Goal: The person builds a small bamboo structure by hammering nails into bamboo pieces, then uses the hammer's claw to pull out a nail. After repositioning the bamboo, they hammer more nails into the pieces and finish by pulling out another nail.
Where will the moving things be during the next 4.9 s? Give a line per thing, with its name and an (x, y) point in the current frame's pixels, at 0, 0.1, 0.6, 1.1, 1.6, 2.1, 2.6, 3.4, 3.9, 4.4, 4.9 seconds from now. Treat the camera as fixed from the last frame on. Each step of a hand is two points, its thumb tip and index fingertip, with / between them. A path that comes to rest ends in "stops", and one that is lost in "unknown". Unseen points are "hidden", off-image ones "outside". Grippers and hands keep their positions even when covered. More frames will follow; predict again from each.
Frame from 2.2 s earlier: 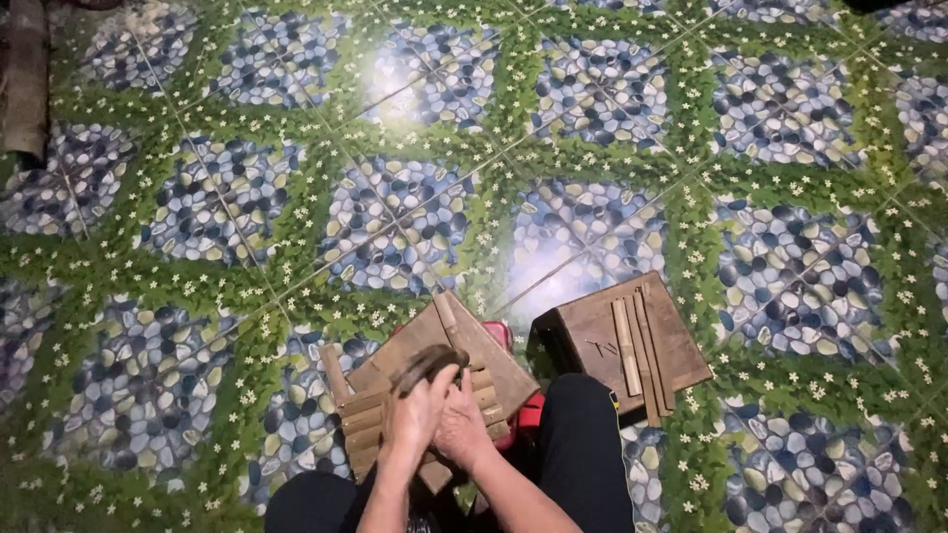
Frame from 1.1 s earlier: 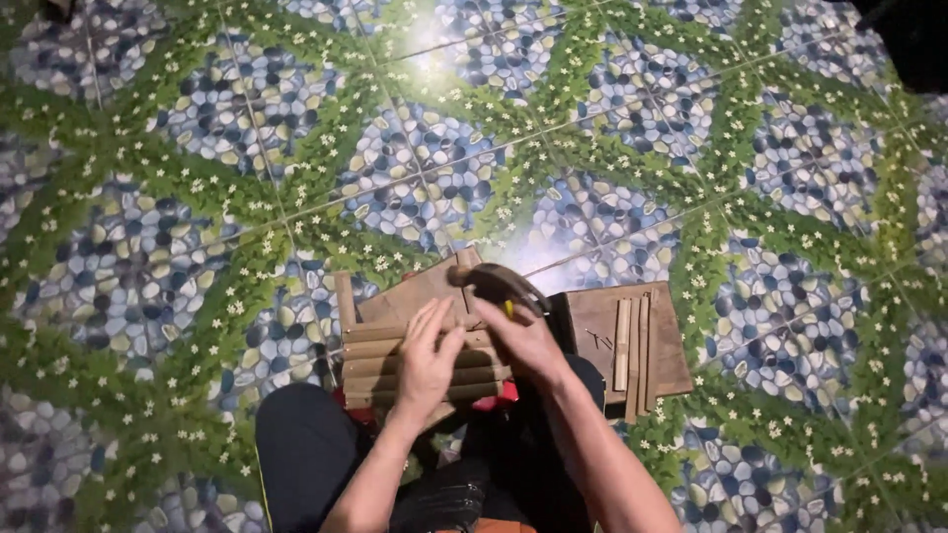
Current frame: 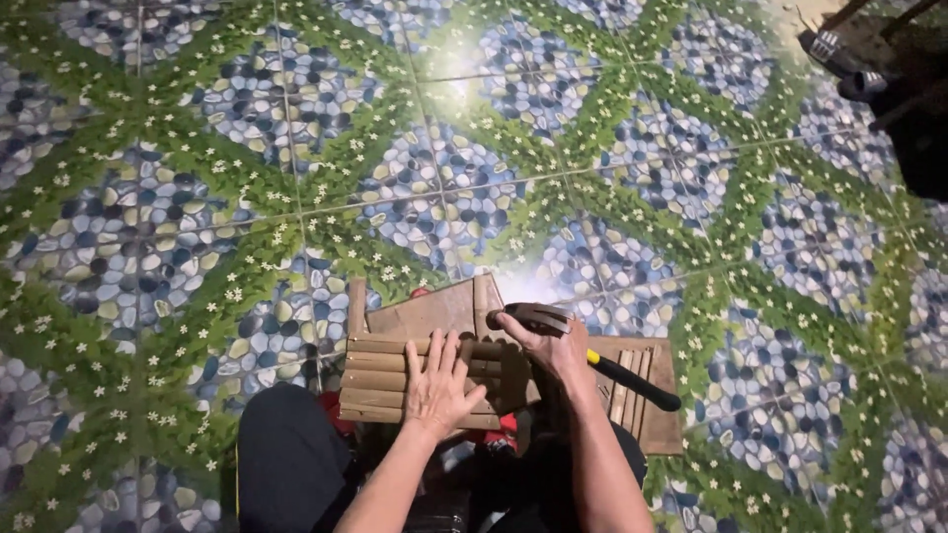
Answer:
left hand: (484, 387)/(465, 353) (487, 387)/(466, 363) (470, 367)/(471, 337) (475, 431)/(480, 356) (479, 387)/(467, 334) (470, 374)/(469, 337) (475, 366)/(469, 338) (471, 368)/(468, 341) (473, 366)/(471, 339) (475, 354)/(483, 342) (479, 350)/(483, 340)
right hand: (499, 321)/(516, 332) (504, 315)/(514, 323) (511, 321)/(519, 326) (515, 324)/(527, 337) (497, 335)/(526, 354) (486, 325)/(511, 347) (496, 335)/(514, 339) (492, 333)/(512, 350) (483, 315)/(514, 336) stops

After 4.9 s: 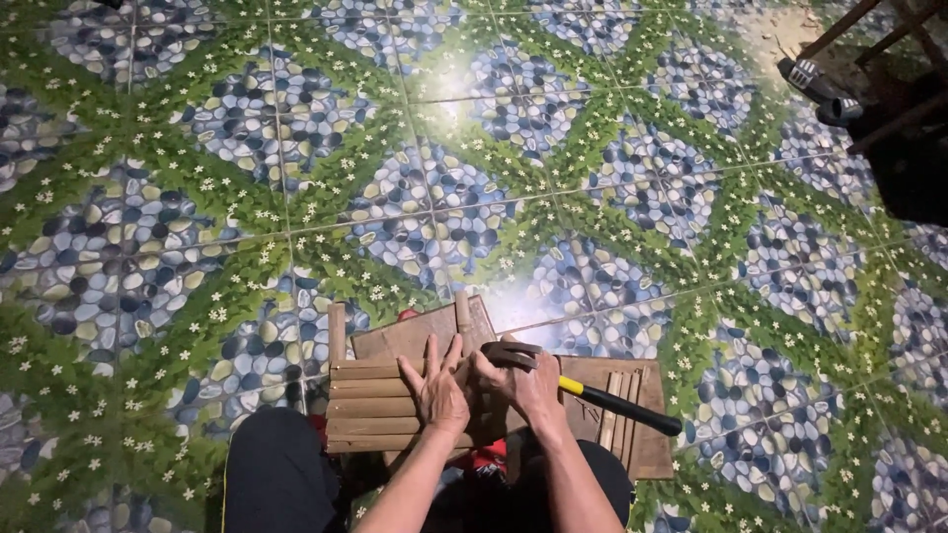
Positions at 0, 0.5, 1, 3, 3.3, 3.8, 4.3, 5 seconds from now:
left hand: (466, 372)/(471, 361) (470, 374)/(473, 361) (461, 373)/(471, 363) (484, 401)/(477, 358) (482, 399)/(478, 355) (482, 400)/(478, 354) (472, 403)/(475, 356) (460, 406)/(470, 367)

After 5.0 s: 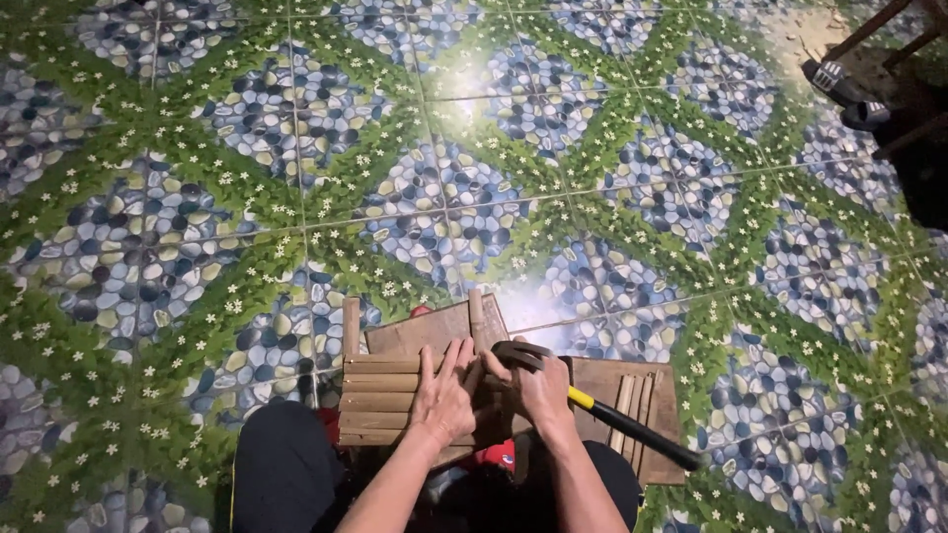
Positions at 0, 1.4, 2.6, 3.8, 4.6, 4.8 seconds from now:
left hand: (471, 405)/(481, 366) (488, 397)/(489, 355) (497, 401)/(486, 357) (494, 400)/(492, 356) (474, 409)/(464, 407) (474, 408)/(476, 368)
right hand: (492, 353)/(512, 362) (487, 357)/(510, 365) (495, 356)/(508, 368) (494, 357)/(504, 357) (506, 361)/(508, 353) (520, 364)/(509, 357)

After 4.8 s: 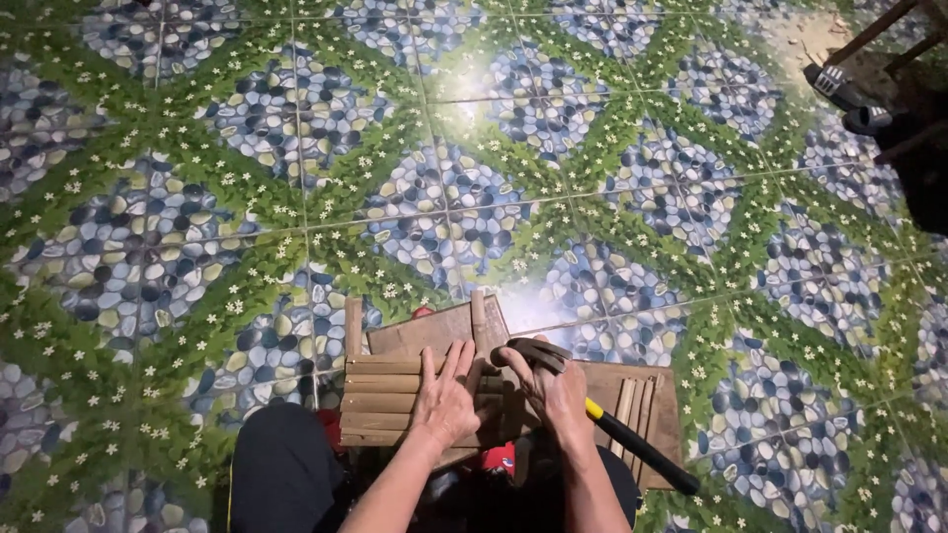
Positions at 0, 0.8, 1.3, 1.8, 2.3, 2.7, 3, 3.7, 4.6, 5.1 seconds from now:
left hand: (475, 409)/(477, 369) (485, 398)/(483, 353) (495, 400)/(485, 352) (488, 401)/(488, 357) (488, 398)/(485, 353) (473, 403)/(484, 351) (484, 400)/(489, 356) (480, 397)/(485, 352) (491, 395)/(492, 353) (486, 395)/(493, 356)
right hand: (521, 366)/(510, 359) (498, 364)/(512, 365) (503, 357)/(516, 365) (488, 361)/(510, 369) (493, 358)/(520, 360) (516, 362)/(519, 371) (489, 358)/(522, 365) (507, 361)/(521, 372) (497, 358)/(512, 368) (492, 360)/(517, 366)

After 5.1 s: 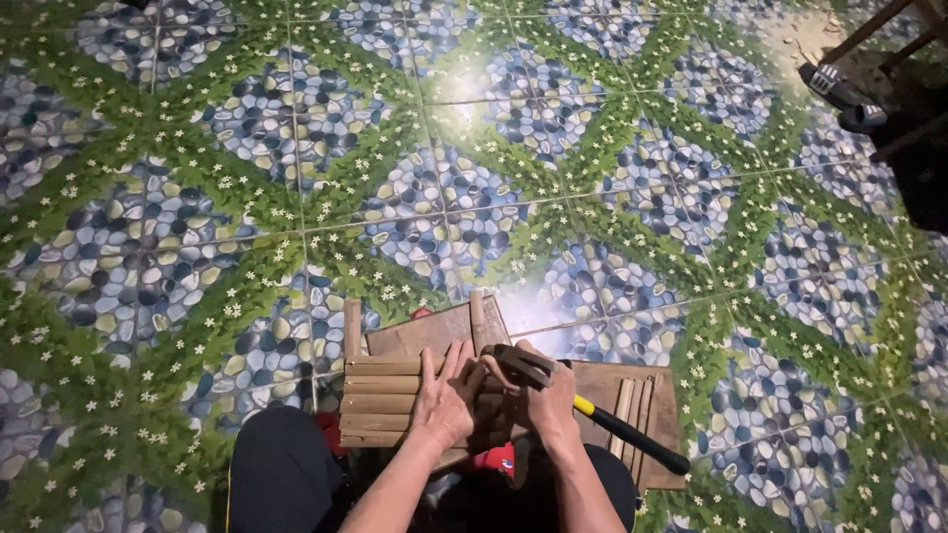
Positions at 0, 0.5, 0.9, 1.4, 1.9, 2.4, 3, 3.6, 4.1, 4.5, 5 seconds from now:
left hand: (484, 395)/(490, 356) (496, 397)/(492, 362) (486, 398)/(491, 358) (470, 405)/(475, 380) (469, 412)/(470, 395) (458, 415)/(464, 407) (465, 411)/(494, 382) (459, 415)/(469, 402) (459, 412)/(492, 375) (469, 409)/(495, 375) (486, 400)/(499, 371)
right hand: (489, 360)/(514, 366) (489, 364)/(516, 375) (498, 367)/(515, 372) (505, 364)/(504, 343) (520, 363)/(517, 355) (501, 371)/(509, 360) (506, 373)/(511, 358) (507, 374)/(519, 376) (504, 377)/(510, 360) (504, 369)/(516, 354) (504, 379)/(511, 346)

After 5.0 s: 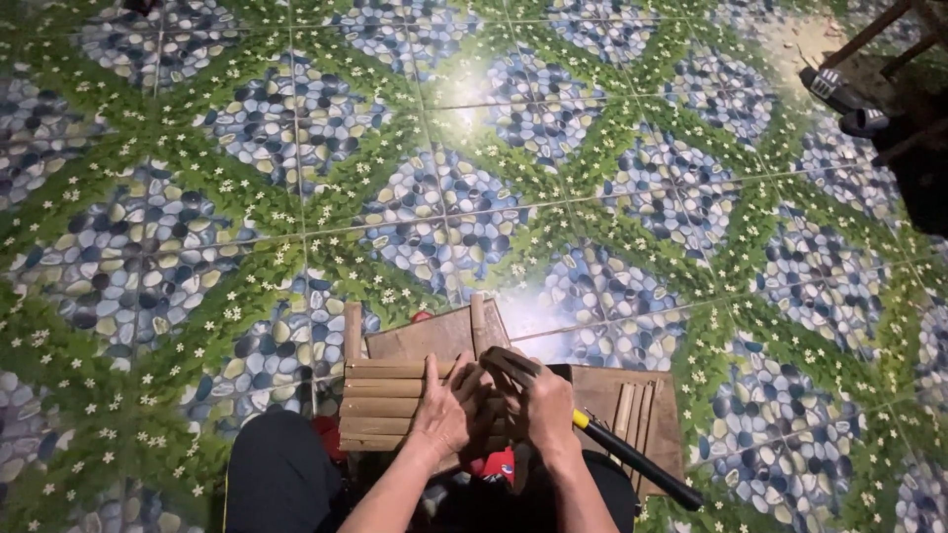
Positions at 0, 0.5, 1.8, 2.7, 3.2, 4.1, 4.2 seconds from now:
left hand: (486, 405)/(499, 375) (464, 414)/(468, 398) (478, 414)/(501, 382) (465, 417)/(490, 386) (473, 411)/(500, 381) (459, 416)/(479, 397) (461, 413)/(498, 378)
right hand: (504, 384)/(511, 350) (504, 378)/(516, 357) (506, 385)/(509, 353) (503, 382)/(513, 351) (500, 379)/(510, 354) (510, 379)/(519, 381) (510, 381)/(517, 377)

